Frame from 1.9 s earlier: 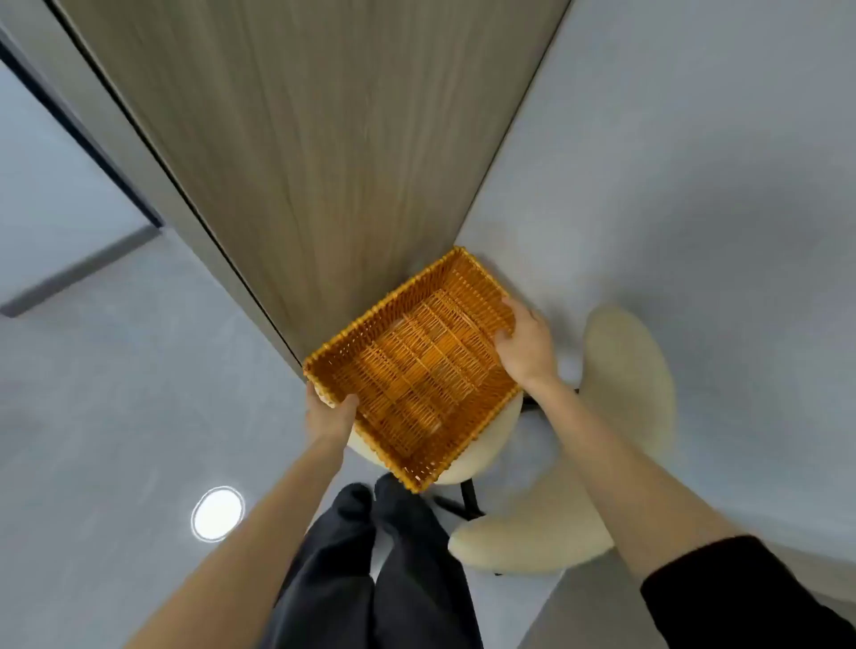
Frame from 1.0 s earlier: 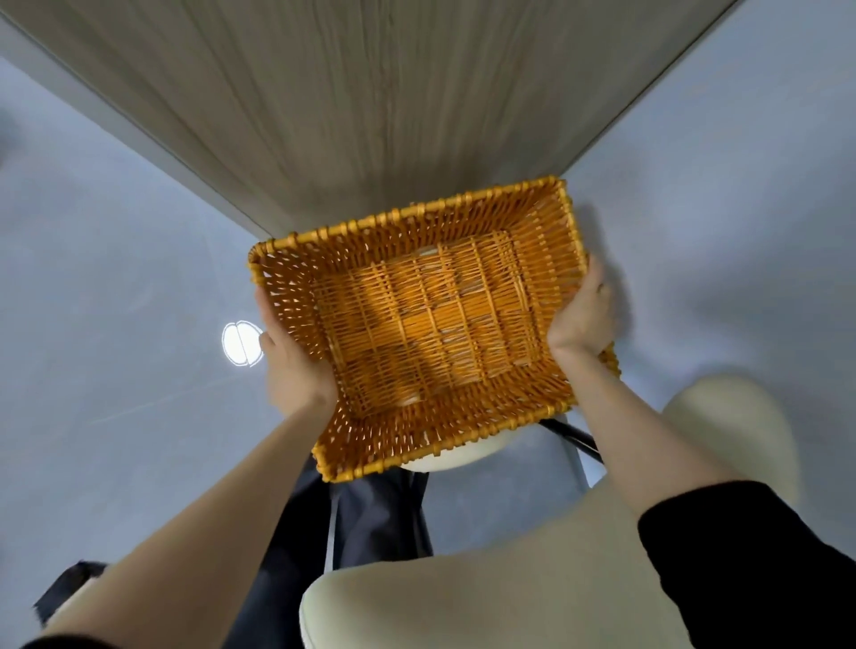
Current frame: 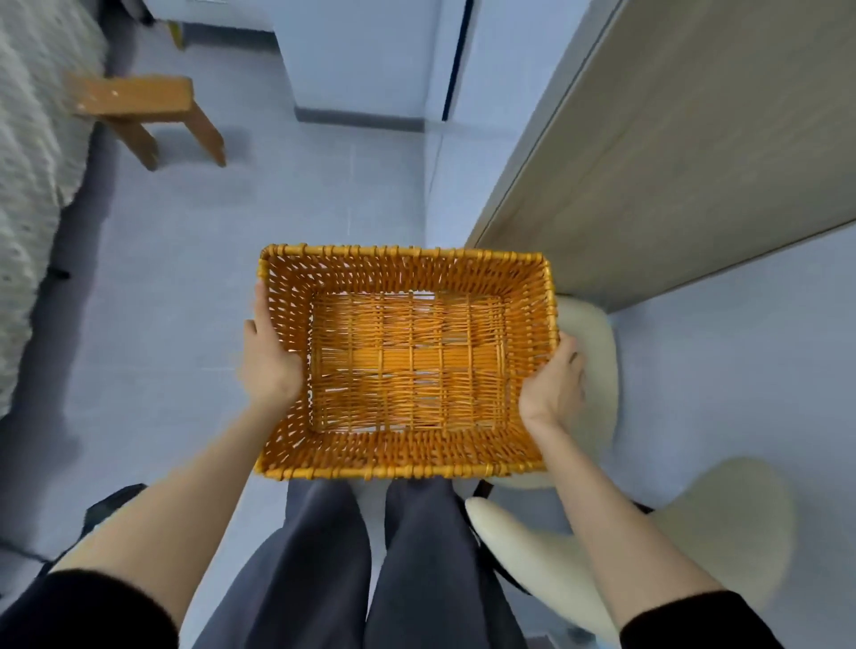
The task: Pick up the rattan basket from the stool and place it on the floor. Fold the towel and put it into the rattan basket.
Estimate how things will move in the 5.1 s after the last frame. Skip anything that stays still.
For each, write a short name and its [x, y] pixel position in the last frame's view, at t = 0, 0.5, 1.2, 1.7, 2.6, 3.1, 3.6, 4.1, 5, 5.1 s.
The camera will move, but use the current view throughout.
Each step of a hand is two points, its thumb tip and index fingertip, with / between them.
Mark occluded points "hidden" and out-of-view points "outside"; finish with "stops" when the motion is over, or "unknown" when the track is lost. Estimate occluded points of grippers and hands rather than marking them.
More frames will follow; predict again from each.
orange rattan basket: [408, 361] [285, 333] [270, 195] [297, 147] [345, 191] [352, 200] [358, 196] [359, 190] [365, 181] [365, 181]
left hand: [285, 348]/[256, 282] [33, 328]/outside [49, 66]/outside outside [260, 92]/[259, 57] [279, 120]/[276, 90] [286, 121]/[283, 92] [288, 113]/[279, 99] outside outside
right hand: [547, 364]/[559, 337] [354, 308]/[364, 286] [327, 78]/[335, 62] [340, 11]/[352, 3] [386, 109]/[396, 107] [388, 135]/[398, 132] [391, 131]/[403, 131] [378, 121]/[392, 116] outside outside

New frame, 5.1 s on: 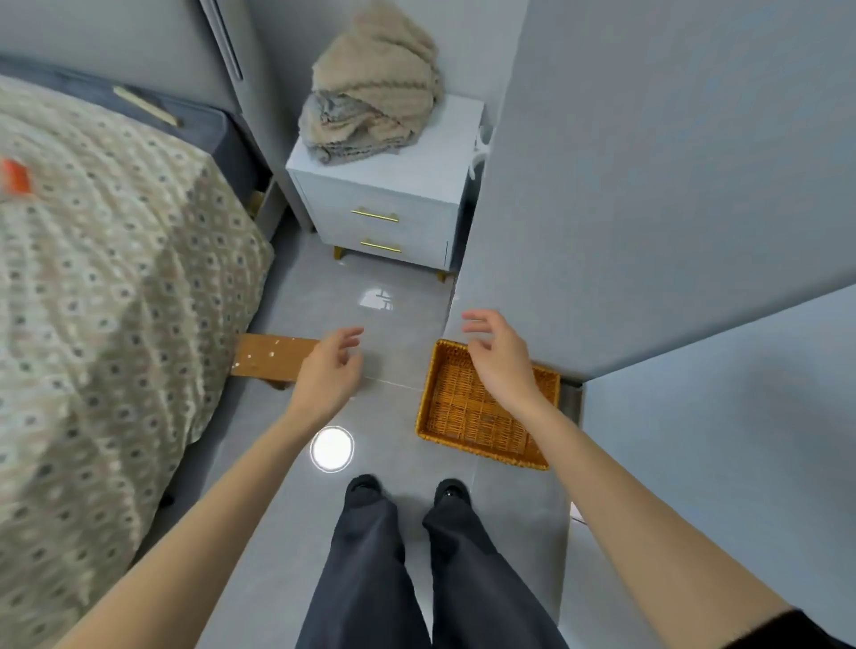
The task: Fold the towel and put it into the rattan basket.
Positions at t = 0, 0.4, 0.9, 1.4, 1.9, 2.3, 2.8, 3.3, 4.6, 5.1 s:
beige textured towel: [379, 71] [379, 71] [379, 71] [379, 71] [379, 71] [379, 71] [379, 71] [370, 78] [330, 62] [349, 144]
left hand: [354, 351]/[359, 324] [244, 239]/[257, 206] [204, 83]/[226, 50] outside outside outside outside [368, 46]/[377, 45] [319, 54]/[320, 30] [337, 123]/[346, 109]
right hand: [475, 339]/[462, 315] [367, 250]/[352, 227] [307, 85]/[290, 50] outside outside outside outside [390, 54]/[388, 49] [374, 54]/[367, 44] [382, 144]/[383, 153]

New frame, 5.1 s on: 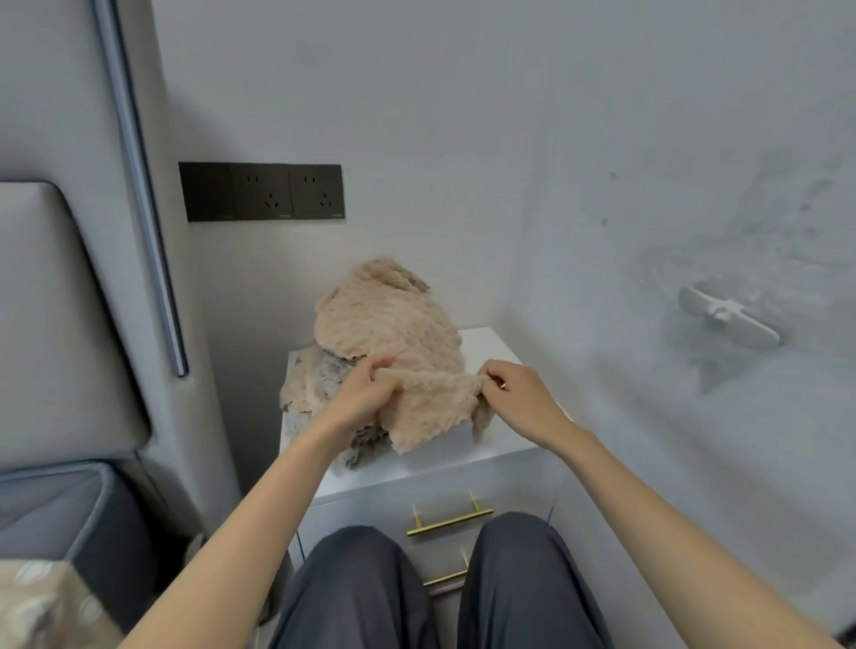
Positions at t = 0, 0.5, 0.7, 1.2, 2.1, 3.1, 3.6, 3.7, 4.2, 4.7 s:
beige textured towel: [431, 404] [427, 442] [427, 443] [474, 423] [447, 432] [407, 419] [431, 431] [433, 438] stops
left hand: [397, 381]/[397, 359] [392, 422]/[399, 405] [400, 420]/[389, 398] [432, 401]/[417, 416] [377, 370]/[368, 379] [345, 374]/[353, 371] [343, 381]/[358, 381] [345, 388]/[358, 390] [430, 415]/[433, 395] [428, 424]/[429, 399]
right hand: [488, 383]/[488, 398] [478, 426]/[482, 414] [468, 421]/[484, 406] [530, 393]/[542, 392] [544, 382]/[545, 382] [460, 373]/[449, 363] [515, 371]/[509, 367] [509, 375]/[511, 373] [497, 397]/[509, 384] [506, 406]/[509, 381]

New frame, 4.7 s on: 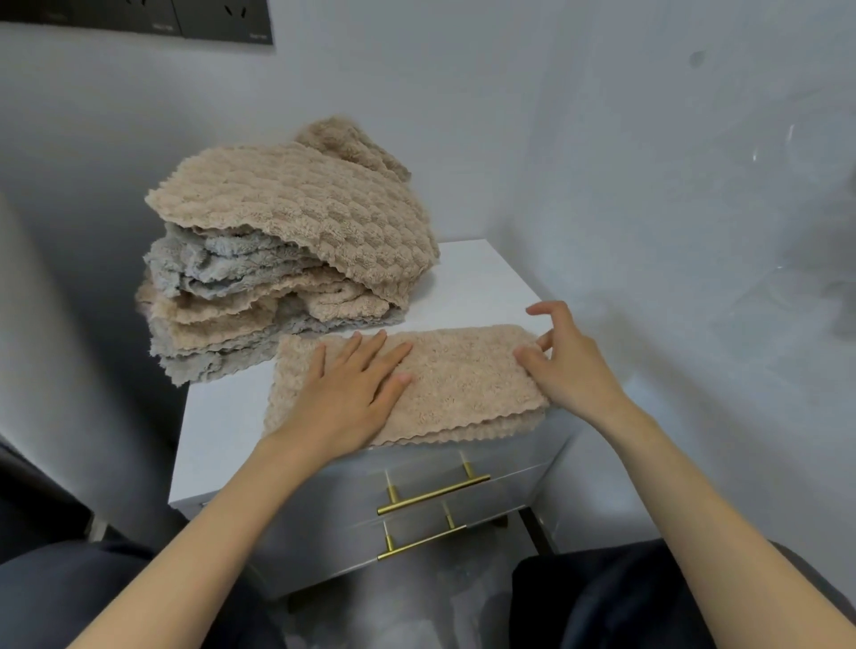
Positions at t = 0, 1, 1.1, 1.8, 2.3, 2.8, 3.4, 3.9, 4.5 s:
beige textured towel: [421, 384] [410, 388] [410, 388] [417, 389] [443, 371] [443, 374] [444, 370] [449, 372] [466, 372]
left hand: [407, 371]/[410, 335] [276, 371]/[317, 346] [274, 375]/[317, 352] [342, 400]/[369, 385] [387, 373]/[385, 343] [340, 337]/[321, 368] [361, 326]/[361, 309] [413, 358]/[394, 319] [419, 334]/[413, 312]
right hand: [517, 346]/[523, 310] [527, 342]/[545, 318] [525, 348]/[543, 327] [508, 363]/[527, 339] [546, 346]/[557, 312] [460, 355]/[458, 321] [468, 343]/[466, 311] [483, 349]/[476, 320] [545, 359]/[564, 356]

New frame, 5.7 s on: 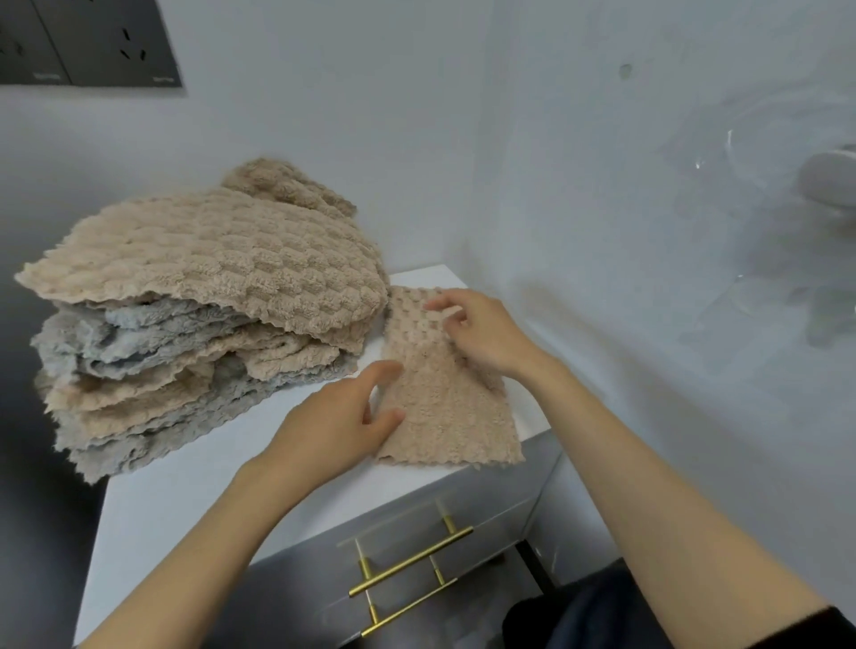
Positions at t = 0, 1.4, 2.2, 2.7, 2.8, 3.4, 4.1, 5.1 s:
beige textured towel: [444, 385] [438, 367] [441, 365] [439, 365] [440, 365] [444, 378] stops
left hand: [407, 406]/[406, 358] [398, 395]/[368, 436] [398, 396]/[371, 429] [409, 434]/[423, 395] [405, 434]/[421, 393] [394, 399]/[396, 404] [396, 402]/[396, 406] [401, 414]/[413, 392]
right hand: [453, 318]/[424, 304] [490, 399]/[495, 400] [442, 443]/[428, 390] [516, 423]/[468, 391] [502, 416]/[460, 385] [507, 386]/[505, 390] [434, 443]/[412, 388] [511, 394]/[492, 395]

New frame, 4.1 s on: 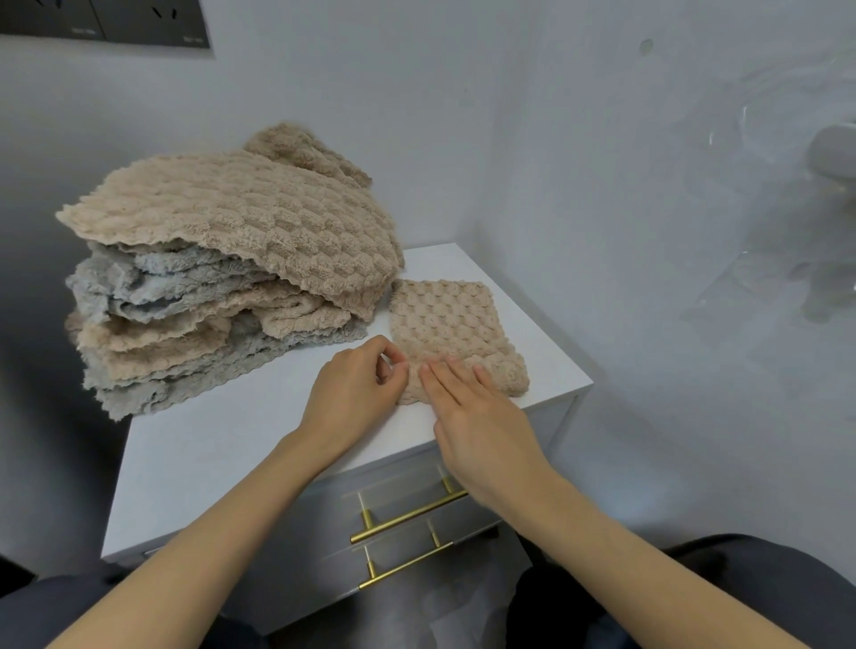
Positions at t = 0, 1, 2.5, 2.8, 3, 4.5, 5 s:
beige textured towel: [452, 340] [454, 343] [450, 354] [449, 353] [448, 352] [446, 361] [443, 381]
left hand: [403, 365]/[403, 369] [408, 375]/[421, 356] [408, 362]/[417, 360] [411, 396]/[427, 352] [405, 378]/[417, 358] [407, 380]/[420, 332] [406, 353]/[379, 384]
right hand: [438, 404]/[419, 352] [514, 362]/[496, 364] [490, 388]/[478, 339] [510, 391]/[474, 352] [501, 377]/[474, 350] [492, 380]/[470, 332] [489, 364]/[520, 386]

